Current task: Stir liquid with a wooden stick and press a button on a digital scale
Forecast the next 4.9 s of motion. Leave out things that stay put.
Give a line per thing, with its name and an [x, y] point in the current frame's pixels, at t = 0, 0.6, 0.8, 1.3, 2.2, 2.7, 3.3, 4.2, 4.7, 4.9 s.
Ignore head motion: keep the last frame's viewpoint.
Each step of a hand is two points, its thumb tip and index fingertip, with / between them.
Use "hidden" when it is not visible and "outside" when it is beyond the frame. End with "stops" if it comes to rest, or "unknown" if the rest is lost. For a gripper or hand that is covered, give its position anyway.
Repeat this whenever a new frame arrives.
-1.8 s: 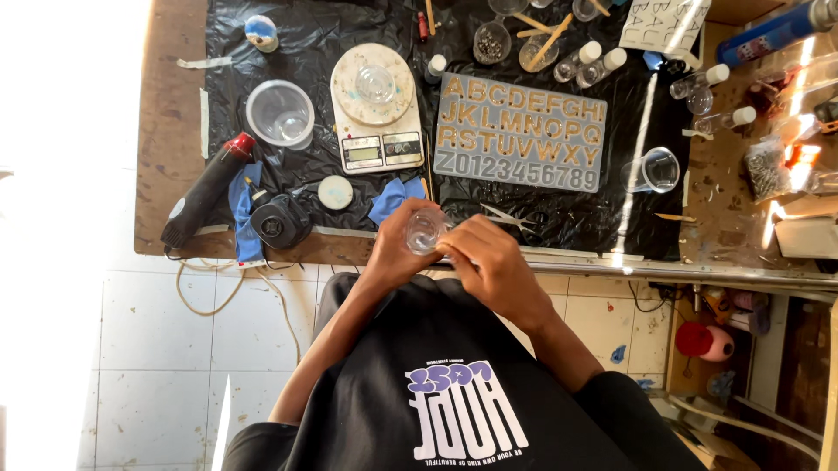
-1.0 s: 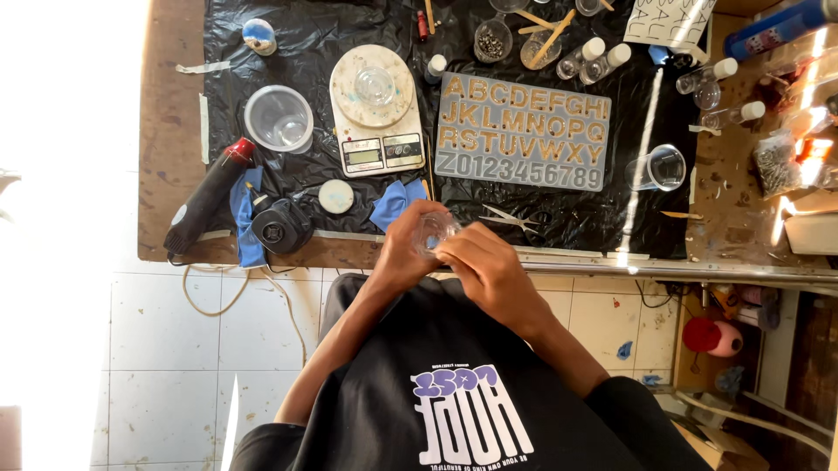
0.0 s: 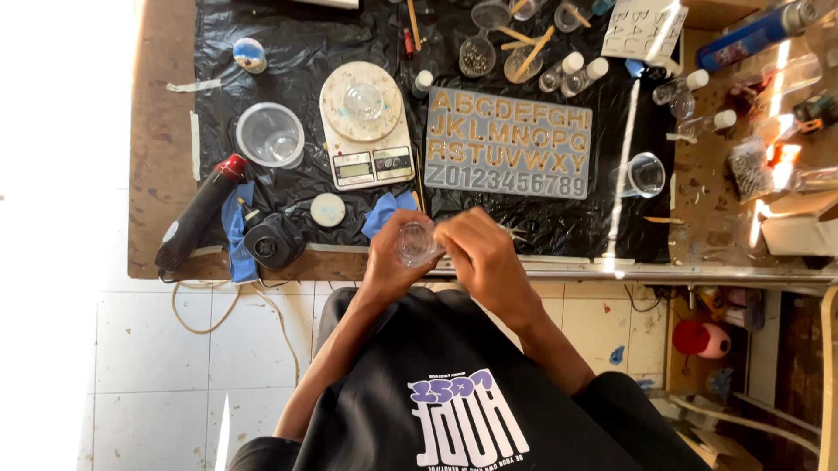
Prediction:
wooden stirring stick: [436, 239] [417, 259] [435, 248] [417, 251] [418, 229] [441, 231] [428, 238] [439, 226] [438, 236] [415, 249]
left hand: [443, 251]/[427, 220] [449, 267]/[435, 236] [440, 256]/[424, 230] [433, 260]/[417, 228] [442, 249]/[428, 218] [445, 247]/[430, 217] [448, 254]/[434, 219] [450, 249]/[435, 218] [438, 244]/[421, 217] [447, 254]/[432, 226]
right hand: [437, 235]/[434, 240] [419, 260]/[413, 263] [437, 248]/[431, 252] [417, 259]/[412, 261] [419, 243]/[411, 249] [447, 232]/[439, 236] [430, 244]/[428, 251] [444, 232]/[436, 237] [443, 238]/[437, 243] [418, 249]/[409, 251]

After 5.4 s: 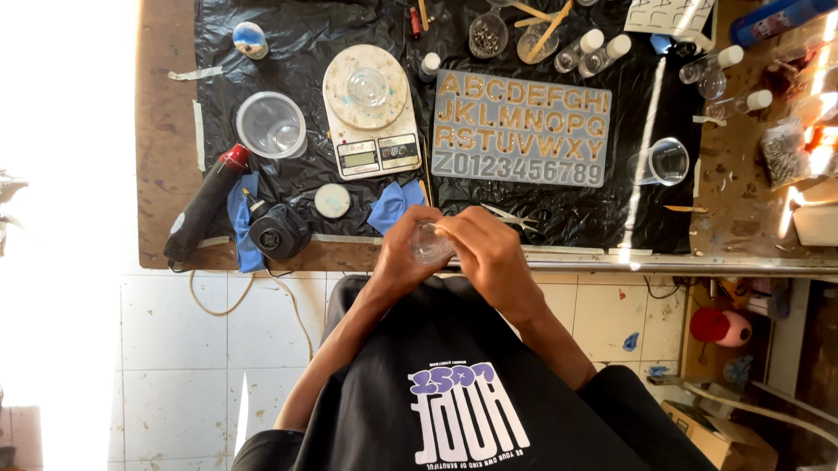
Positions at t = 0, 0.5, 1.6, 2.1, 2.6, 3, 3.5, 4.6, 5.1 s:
small clear plastic cup: [432, 243] [425, 236] [423, 230] [427, 238] [420, 263] [437, 259] [435, 256] [434, 246] [440, 240]
wooden stirring stick: [436, 228] [445, 239] [433, 220] [419, 246] [454, 275] [454, 245] [451, 253] [438, 269] [437, 248]
left hand: [455, 244]/[441, 220] [449, 235]/[434, 211] [448, 237]/[434, 204] [449, 255]/[444, 213] [439, 291]/[450, 252] [454, 285]/[459, 239] [454, 279]/[459, 233] [458, 271]/[461, 222] [462, 257]/[458, 217]
right hand: [441, 231]/[432, 232] [451, 237]/[442, 241] [436, 225]/[427, 225] [425, 247]/[425, 254] [460, 267]/[465, 274] [463, 242]/[454, 245] [455, 248]/[449, 257] [444, 274]/[445, 292] [439, 254]/[434, 259]

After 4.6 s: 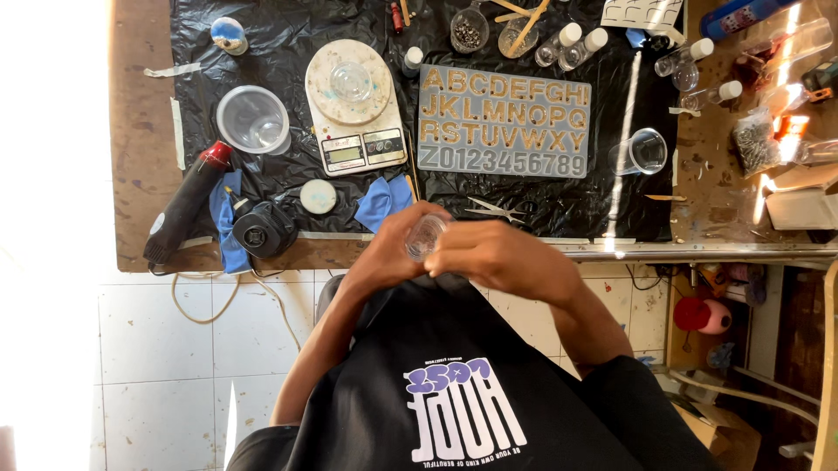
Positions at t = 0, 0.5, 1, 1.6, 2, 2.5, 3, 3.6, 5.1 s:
small clear plastic cup: [426, 237] [431, 231] [421, 221] [422, 217] [422, 225] stops
wooden stirring stick: [431, 256] [429, 235] [449, 217] [446, 223] [446, 220] [435, 234] [443, 215] [439, 233] [446, 227]
left hand: [450, 261]/[451, 212] [453, 247]/[449, 207] [446, 219]/[427, 192] [447, 209]/[420, 186] [448, 224]/[427, 198] [453, 239]/[435, 207] [450, 229]/[435, 202] stops
right hand: [438, 261]/[439, 279] [432, 240]/[426, 247] [461, 218]/[454, 221] [462, 226]/[452, 227] [454, 220]/[446, 226] [437, 242]/[429, 244] [452, 222]/[443, 228] [442, 233]/[433, 236] [454, 229]/[445, 232]

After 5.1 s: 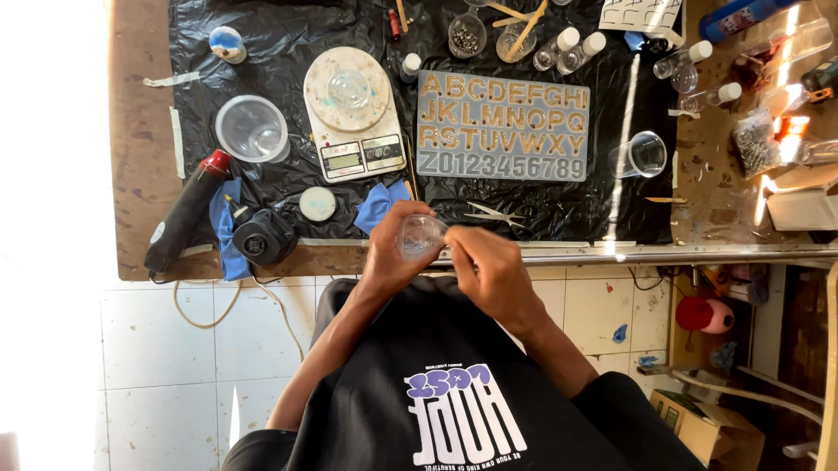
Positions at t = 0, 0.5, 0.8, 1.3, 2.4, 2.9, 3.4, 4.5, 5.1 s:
wooden stirring stick: [441, 237] [441, 232] [433, 244] [428, 248] [425, 243] [427, 238] [442, 219] [421, 235] [418, 221]
right hand: [449, 239]/[440, 242] [445, 235]/[436, 239] [437, 245]/[428, 247] [428, 251]/[418, 252] [435, 239]/[424, 245] [443, 233]/[431, 242] [464, 206]/[450, 214] [433, 225]/[422, 233] [432, 222]/[420, 226]

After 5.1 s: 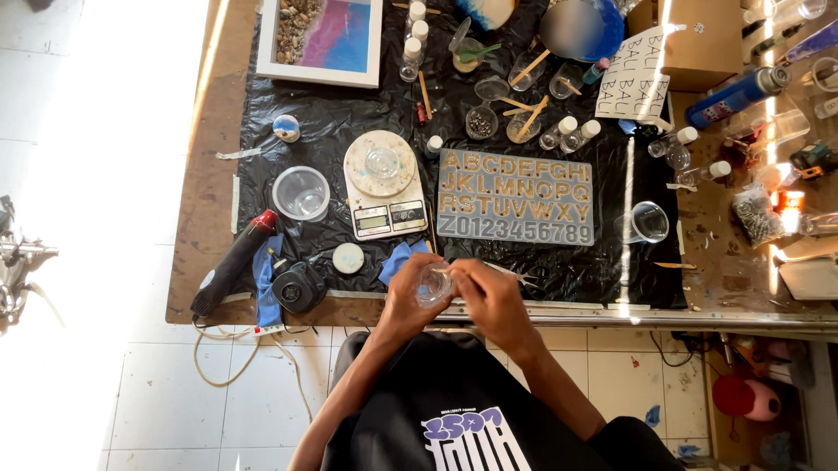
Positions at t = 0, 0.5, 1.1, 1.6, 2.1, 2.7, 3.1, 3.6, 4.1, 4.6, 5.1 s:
wooden stirring stick: [443, 271] [444, 279] [440, 296] [452, 282] [446, 280] [439, 294] [447, 281] [438, 273] [421, 288] [444, 274] [443, 259]
right hand: [455, 272]/[444, 276] [451, 276]/[439, 278] [442, 296]/[434, 300] [464, 275]/[456, 279] [461, 277]/[450, 281] [444, 291]/[433, 293] [458, 279]/[447, 282] [438, 277]/[432, 276] [429, 299]/[423, 302] [456, 280]/[440, 278] [447, 263]/[438, 264]

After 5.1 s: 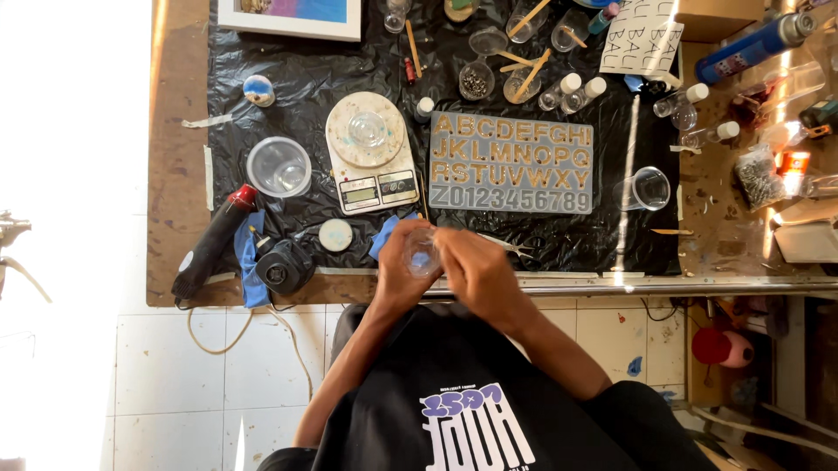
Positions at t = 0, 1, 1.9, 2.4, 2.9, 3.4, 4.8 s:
small clear plastic cup: [423, 253] [431, 256] [426, 254] [406, 256] [422, 257] [428, 256] [435, 257]
wooden stirring stick: [433, 239] [432, 243] [439, 240] [428, 267] [445, 269] [474, 278] [446, 255]
left hand: [449, 258]/[427, 226] [457, 262]/[438, 224] [448, 255]/[433, 229] [435, 258]/[411, 234] [449, 260]/[426, 232] [451, 264]/[433, 231] [460, 264]/[439, 231]
right hand: [439, 244]/[429, 244] [442, 253]/[428, 253] [446, 240]/[434, 244] [432, 265]/[422, 269] [474, 281]/[457, 279] [507, 294]/[494, 293] [469, 257]/[456, 259]

